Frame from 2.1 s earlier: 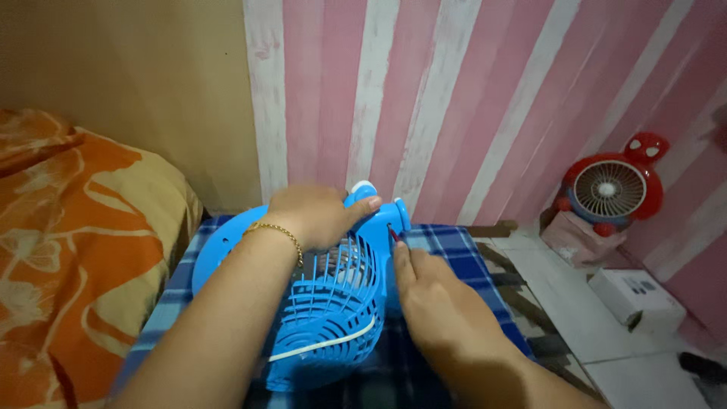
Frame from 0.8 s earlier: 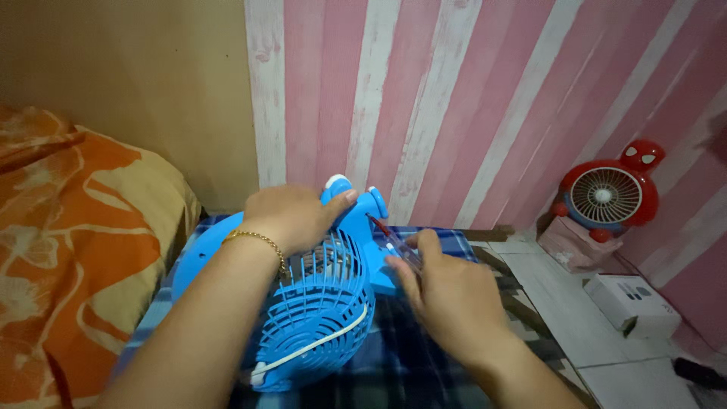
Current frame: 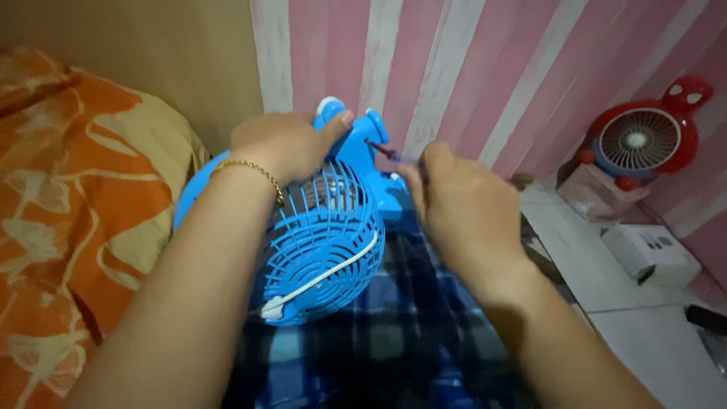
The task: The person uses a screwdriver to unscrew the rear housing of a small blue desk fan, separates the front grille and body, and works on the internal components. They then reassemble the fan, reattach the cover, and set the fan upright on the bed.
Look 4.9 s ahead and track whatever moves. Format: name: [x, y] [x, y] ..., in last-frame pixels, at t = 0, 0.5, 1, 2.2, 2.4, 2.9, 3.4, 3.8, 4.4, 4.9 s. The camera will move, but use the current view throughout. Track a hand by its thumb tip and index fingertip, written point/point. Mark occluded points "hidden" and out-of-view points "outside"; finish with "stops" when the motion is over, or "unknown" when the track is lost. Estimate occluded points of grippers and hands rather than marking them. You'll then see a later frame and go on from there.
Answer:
red screwdriver with clear handle: [403, 160] [399, 163] [392, 156] [396, 167] [392, 161] [385, 166] [399, 157] [391, 163] [386, 162] [402, 157]
left hand: [348, 119]/[316, 135] [353, 119]/[316, 140] [346, 115]/[314, 136] [354, 122]/[319, 142] [348, 122]/[314, 143] [346, 120]/[313, 141] [360, 124]/[327, 145] [350, 121]/[317, 144] [353, 120]/[321, 136] [352, 120]/[318, 136]
right hand: [405, 171]/[433, 169] [399, 179]/[423, 173] [416, 178]/[419, 162] [407, 192]/[420, 166] [397, 183]/[415, 176] [391, 192]/[401, 168] [396, 166]/[418, 165] [400, 189]/[419, 175] [405, 195]/[403, 178] [400, 164]/[417, 159]

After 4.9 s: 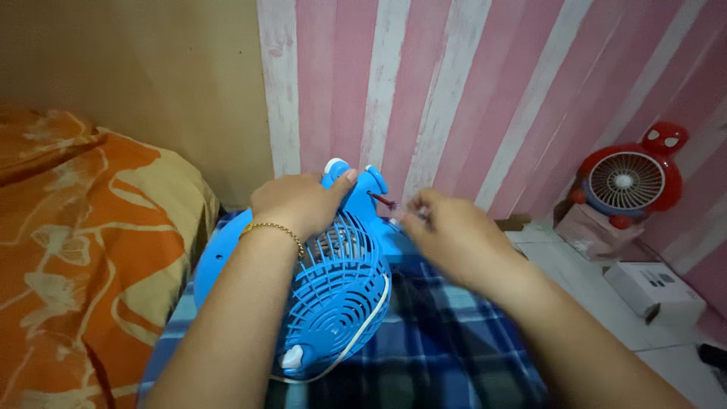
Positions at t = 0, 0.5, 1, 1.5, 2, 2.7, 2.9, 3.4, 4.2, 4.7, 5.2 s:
red screwdriver with clear handle: [400, 208] [398, 213] [393, 211] [396, 216] [390, 210] [391, 215] [397, 210] [386, 216] [384, 211] [387, 211] [388, 225]
right hand: [398, 214]/[414, 209] [405, 229]/[427, 228] [423, 245]/[415, 224] [394, 235]/[408, 212] [400, 221]/[423, 227] [408, 236]/[422, 227] [403, 220]/[418, 221] [411, 253]/[408, 232] [414, 241]/[413, 218] [394, 234]/[421, 231] [388, 244]/[404, 220]

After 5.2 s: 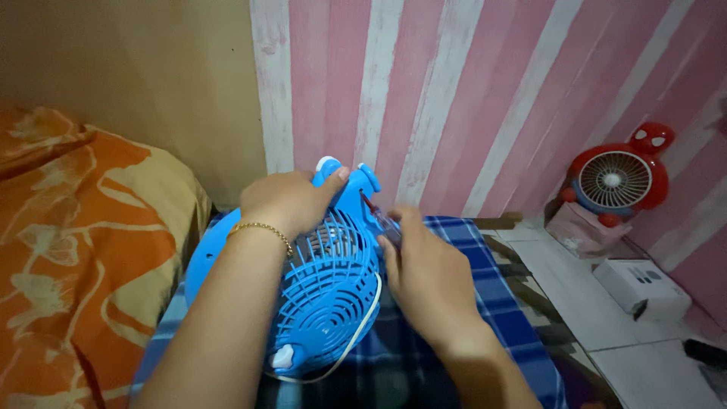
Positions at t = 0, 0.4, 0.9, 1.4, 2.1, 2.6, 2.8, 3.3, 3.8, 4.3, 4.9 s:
red screwdriver with clear handle: [383, 222] [388, 209] [389, 217] [388, 225] [385, 213] [386, 206] [376, 214] [386, 208] [377, 209] [400, 211] [385, 200]
right hand: [383, 241]/[398, 216] [392, 216]/[413, 229] [388, 230]/[404, 221] [388, 245]/[400, 216] [395, 235]/[403, 212] [391, 201]/[405, 211] [386, 242]/[389, 217] [389, 208]/[401, 212] [395, 236]/[397, 229] [394, 217]/[409, 194] [386, 196]/[399, 207]

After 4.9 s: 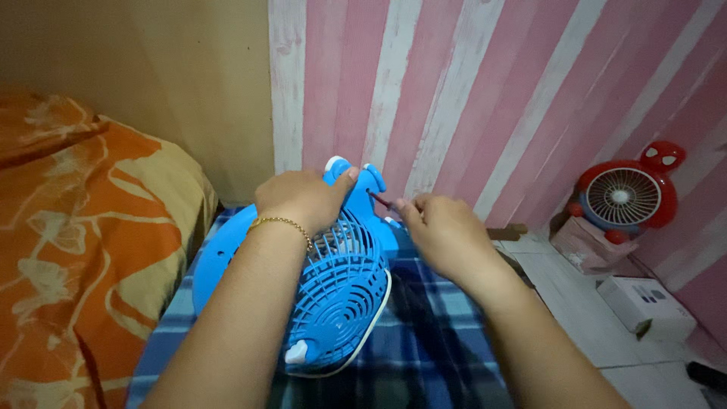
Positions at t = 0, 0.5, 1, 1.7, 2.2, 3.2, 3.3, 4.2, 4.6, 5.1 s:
red screwdriver with clear handle: [394, 206] [387, 213] [404, 209] [408, 210] [392, 206] [403, 212] [411, 211] [409, 210] [394, 209] [400, 210]
left hand: [353, 173]/[326, 184] [356, 174]/[325, 190] [358, 177]/[328, 191] [353, 174]/[322, 184] [356, 175]/[326, 191] [366, 178]/[332, 194] [366, 180]/[330, 198] [360, 177]/[328, 192] [356, 176]/[323, 191] [353, 176]/[322, 188]
right hand: [395, 202]/[407, 214] [404, 236]/[409, 227] [401, 208]/[418, 206] [400, 201]/[410, 209] [410, 234]/[413, 228] [411, 221]/[421, 212] [413, 198]/[422, 202] [404, 209]/[407, 220] [429, 243]/[414, 216] [406, 215]/[412, 216]

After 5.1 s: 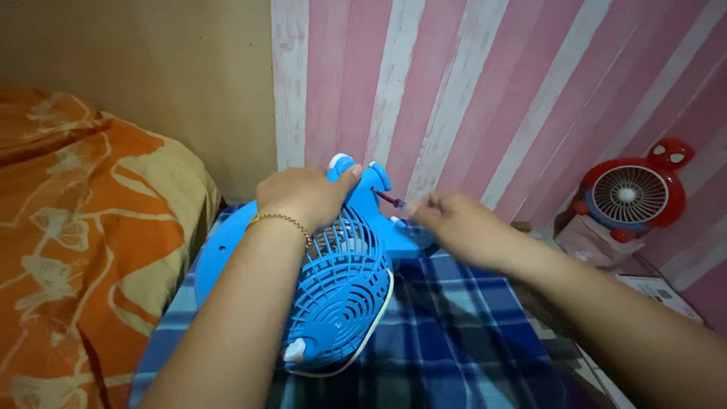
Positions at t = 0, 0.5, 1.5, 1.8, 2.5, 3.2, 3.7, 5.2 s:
small blue desk fan: [317, 267] [321, 268] [319, 263] [321, 266] [318, 267] [316, 266] [323, 278] [340, 238]
red screwdriver with clear handle: [404, 206] [399, 209] [401, 207] [406, 212] [397, 202] [391, 212] [417, 243] [446, 253]
left hand: [358, 172]/[326, 184] [362, 172]/[331, 189] [359, 169]/[331, 179] [362, 169]/[332, 180] [359, 171]/[329, 184] [354, 168]/[325, 183] [376, 183]/[344, 212] [342, 177]/[311, 191]
right hand: [410, 211]/[417, 212] [423, 237]/[427, 226] [407, 201]/[409, 198] [399, 220]/[420, 202] [421, 225]/[422, 211] [393, 231]/[408, 221] [410, 253]/[430, 248] [452, 270]/[436, 285]

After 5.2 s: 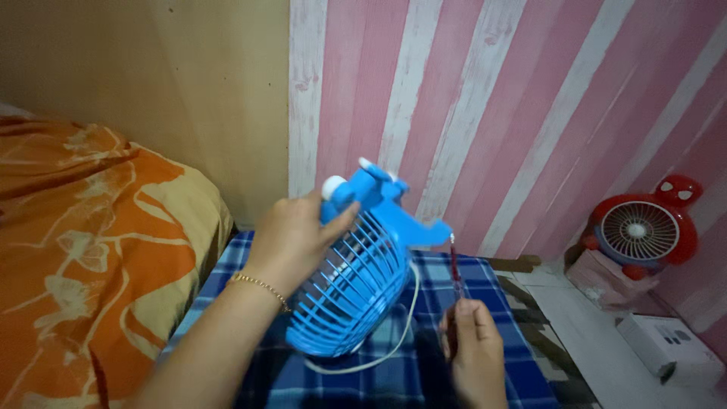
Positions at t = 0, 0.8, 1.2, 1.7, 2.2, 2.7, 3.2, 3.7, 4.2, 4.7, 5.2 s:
small blue desk fan: [352, 269] [377, 284] [367, 250] [406, 239] [470, 239] [396, 292] [361, 306] [358, 299] [351, 281] stops
red screwdriver with clear handle: [458, 286] [493, 331] [480, 337] [532, 307] [502, 263] [479, 230] [406, 220] [438, 222] [514, 310] [424, 314] [414, 301]
left hand: [357, 210]/[326, 222] [303, 271]/[325, 272] [284, 257]/[298, 242] [335, 281]/[339, 270] [332, 294]/[361, 235] [327, 303]/[347, 290] [325, 354]/[291, 325] [331, 314]/[299, 265] [402, 295]/[408, 283] [410, 322]/[420, 312] [412, 329]/[410, 301]
right hand: [464, 304]/[447, 320] [471, 313]/[447, 318] [447, 311]/[433, 321] [489, 276]/[468, 263] [518, 246]/[497, 234] [441, 233]/[429, 240] [387, 227]/[392, 242] [430, 230]/[436, 242] [504, 305]/[503, 308] [414, 316]/[419, 317] [424, 304]/[419, 278]

